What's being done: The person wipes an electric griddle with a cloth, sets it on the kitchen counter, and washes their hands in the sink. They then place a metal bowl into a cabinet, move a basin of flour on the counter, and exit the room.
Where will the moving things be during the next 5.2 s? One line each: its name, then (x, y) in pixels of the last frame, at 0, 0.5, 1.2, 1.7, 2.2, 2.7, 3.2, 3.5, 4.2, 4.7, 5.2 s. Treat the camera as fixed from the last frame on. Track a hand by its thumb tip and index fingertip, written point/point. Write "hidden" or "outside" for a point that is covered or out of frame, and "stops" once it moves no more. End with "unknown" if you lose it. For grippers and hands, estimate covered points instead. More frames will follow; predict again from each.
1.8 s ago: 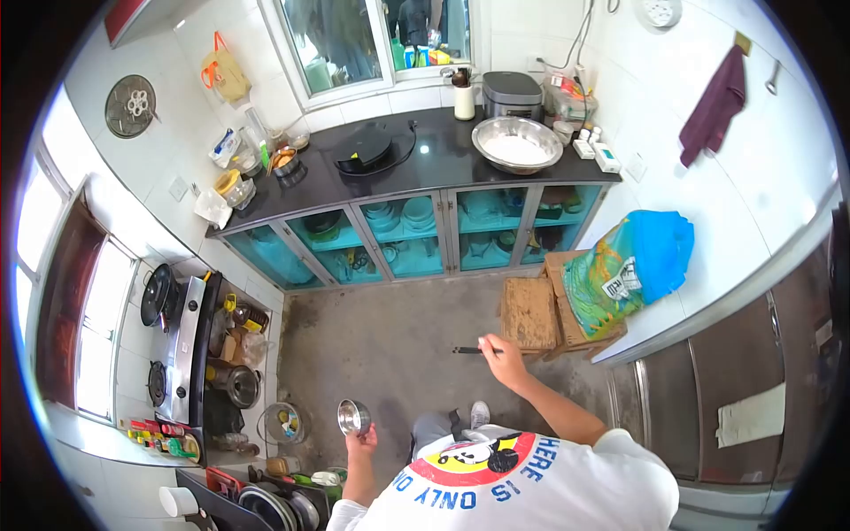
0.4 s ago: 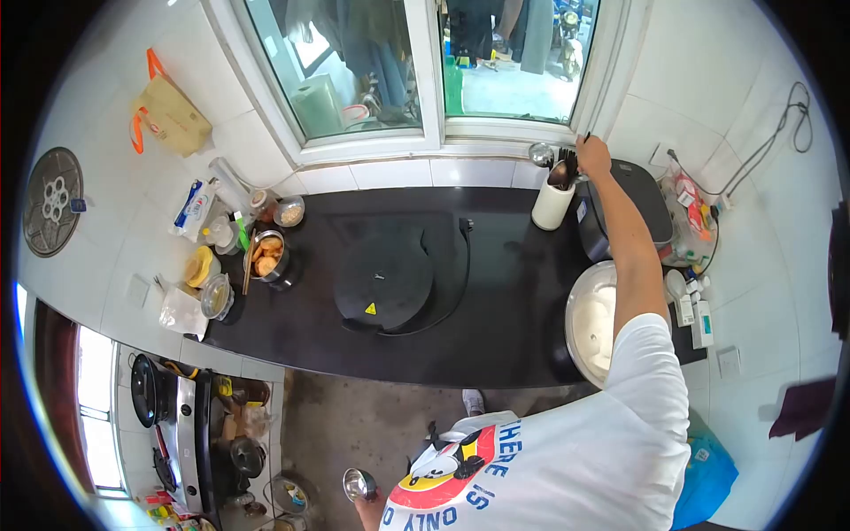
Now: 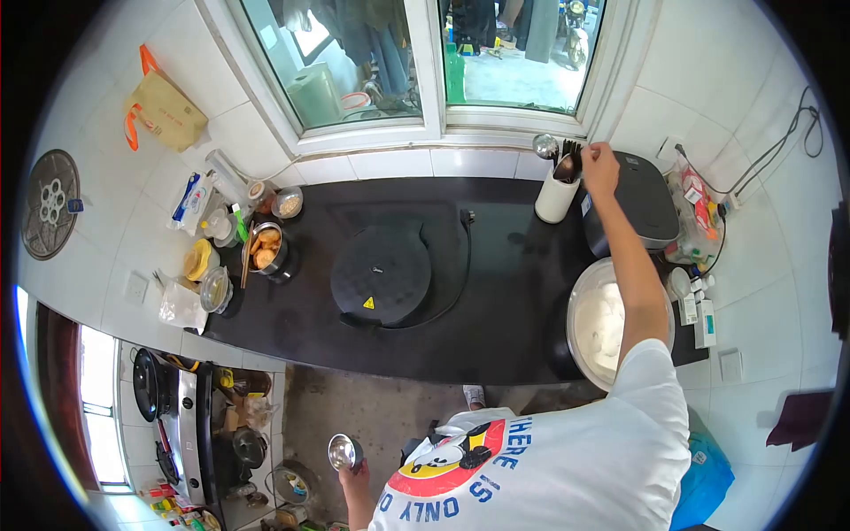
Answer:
small steel bowl: (344, 453) (318, 446) (336, 465) (350, 453) (429, 378) (450, 399) (437, 439) (425, 444) (380, 348) (374, 290) (384, 242)
teal glass cabinet door: (436, 365) (436, 365) (436, 365) (445, 376) (490, 422) (495, 415) stops
teal glass cabinet door: (347, 358) (347, 358) (347, 358) (347, 358) (368, 357) (374, 363) (350, 357) (323, 385) (297, 405) (299, 407) (281, 394)
left hand: (358, 463)/(355, 459) (327, 457)/(326, 446) (337, 474)/(339, 469) (345, 459)/(343, 459) (415, 381)/(416, 378) (438, 398)/(437, 390) (379, 369)/(378, 357) (354, 431)/(355, 418) (301, 444)/(296, 437) (295, 441)/(286, 440) (295, 445)/(286, 444)
right hand: (586, 148)/(592, 148) (376, 445)/(373, 438) (390, 400)/(386, 386) (398, 399)/(397, 392) (475, 464)/(475, 455) (464, 455)/(470, 450) (444, 445)/(443, 440) (433, 452)/(428, 453) (388, 354)/(389, 356) (377, 297)/(381, 286) (384, 248)/(386, 241)

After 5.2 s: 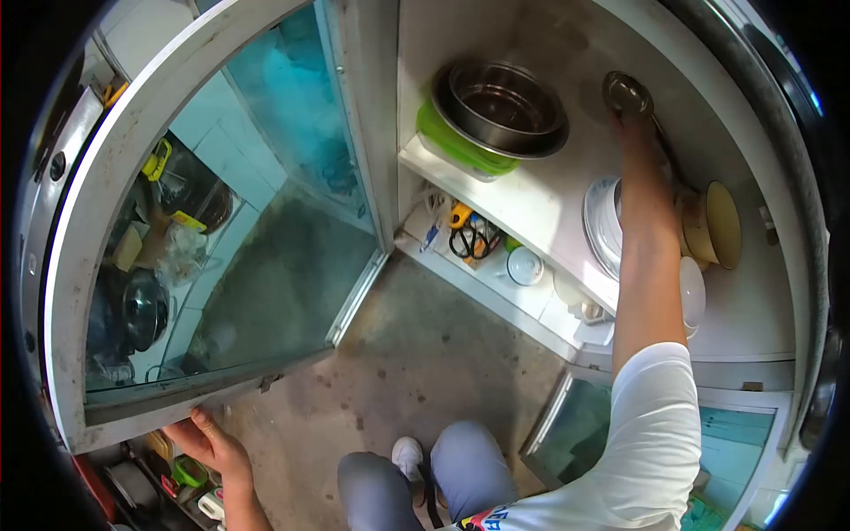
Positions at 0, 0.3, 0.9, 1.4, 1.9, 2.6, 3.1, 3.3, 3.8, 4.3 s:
small steel bowl: (627, 96) (616, 85) (605, 92) (646, 116) hidden hidden hidden hidden hidden hidden
teal glass cabinet door: (664, 445) (664, 445) (664, 445) (664, 445) (664, 445) (675, 480) (703, 488) (712, 472) (806, 382) (786, 396)
teal glass cabinet door: (226, 232) (222, 213) (230, 209) (261, 199) (330, 251) (422, 252) (476, 216) (465, 212) (476, 226) (517, 267)
left hand: (189, 413)/(164, 393) (194, 418)/(163, 400) (205, 424)/(163, 404) (228, 438)/(204, 419) (313, 485)/(278, 473) outside/(543, 483) (731, 476)/(783, 268) (775, 396)/(798, 224) (755, 347)/(758, 223) (713, 397)/(704, 301)
right hand: (615, 104)/(622, 97) (604, 93)/(613, 99) (589, 79)/(607, 83) (593, 151)/(612, 134) (531, 471)/(537, 462) outside outside outside unknown

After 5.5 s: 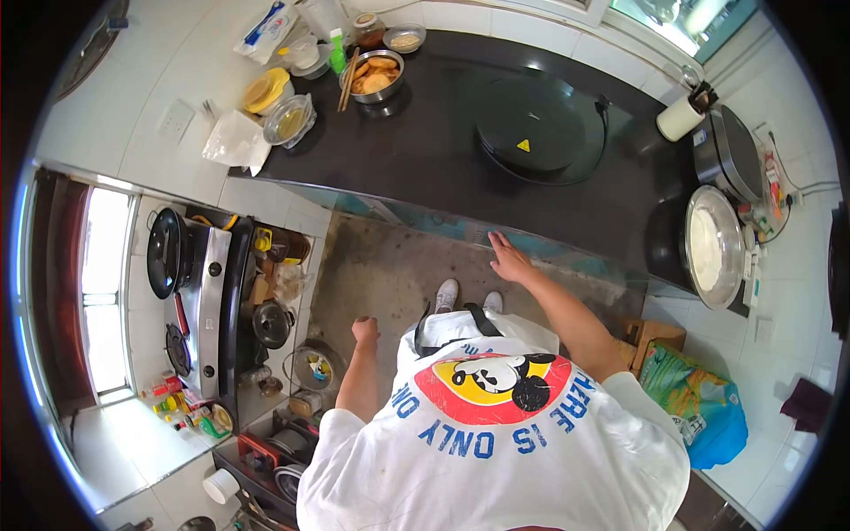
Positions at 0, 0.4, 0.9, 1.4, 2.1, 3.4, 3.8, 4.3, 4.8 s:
left hand: (373, 320)/(370, 317) (372, 350)/(369, 348) (365, 345)/(362, 343) (370, 324)/(368, 323) (368, 327)/(366, 326) (367, 283)/(364, 281) (394, 282)/(393, 277) (657, 256)/(654, 255) (694, 242)/(694, 241)
right hand: (494, 264)/(493, 233) (474, 249)/(478, 221) (474, 247)/(481, 221) (550, 334)/(551, 327) (555, 342)/(553, 336) (518, 395)/(526, 384) (630, 356)/(627, 353) (747, 301)/(741, 293) (747, 278)/(741, 272)

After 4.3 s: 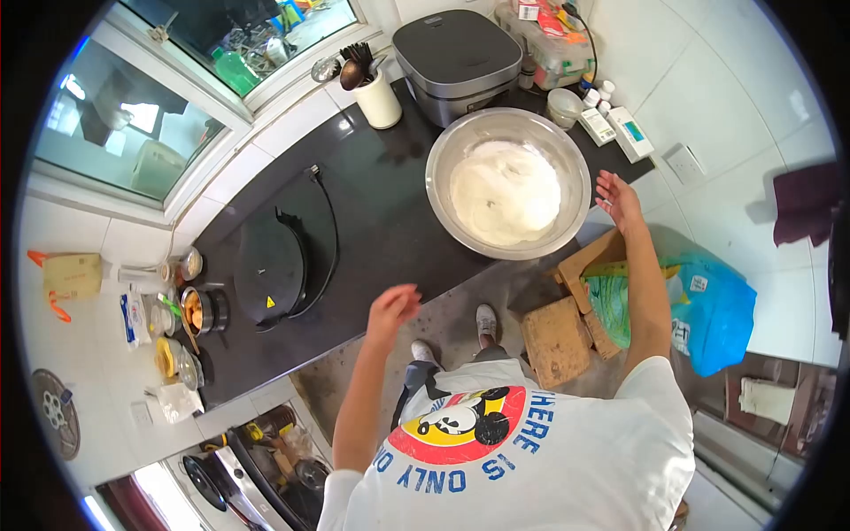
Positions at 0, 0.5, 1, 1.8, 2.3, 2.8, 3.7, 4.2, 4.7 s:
large steel basin of flour: (507, 183) (508, 183) (517, 184) (496, 204) (498, 205) (525, 185) stops
left hand: (406, 295)/(412, 289) (447, 228)/(448, 224) (459, 234)/(457, 232) (437, 266)/(436, 264) (434, 256)/(431, 254) (463, 221)/(460, 218) (415, 342)/(421, 342) (352, 429)/(350, 431) (392, 445)/(394, 440)
right hand: (614, 176)/(601, 173) (590, 154)/(579, 154) (599, 168)/(590, 162) (578, 183)/(569, 177) (584, 179)/(577, 176) (606, 167)/(595, 166) (549, 334)/(547, 337) (519, 411)/(519, 411) (547, 458)/(547, 451)

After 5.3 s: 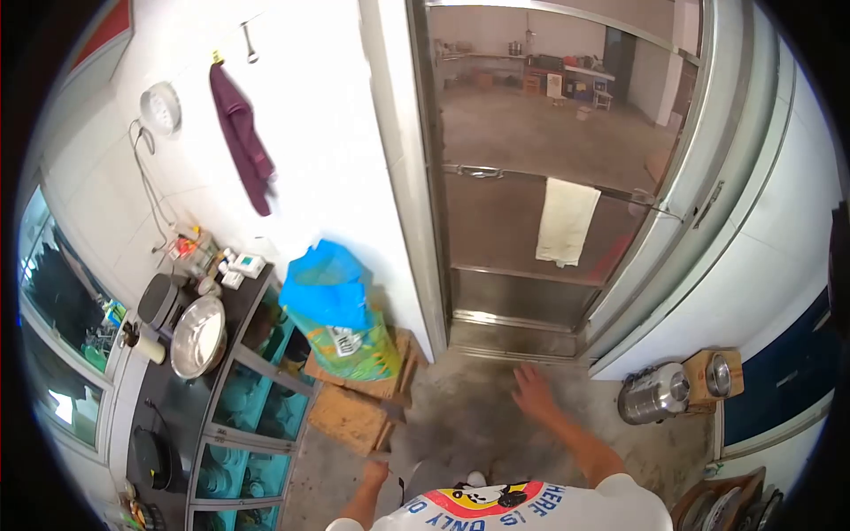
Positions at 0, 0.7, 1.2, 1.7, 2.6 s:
metal-framed screen door: (545, 186) (549, 150) (560, 125) (564, 116) (533, 153)
left hand: (386, 466)/(387, 467) (486, 271)/(485, 268) (477, 204)/(476, 205) (453, 175)/(454, 176) (439, 136)/(439, 138)
right hand: (514, 396)/(519, 370) (490, 169)/(483, 152) (517, 130)/(519, 115) (523, 124)/(526, 111) (485, 174)/(489, 182)

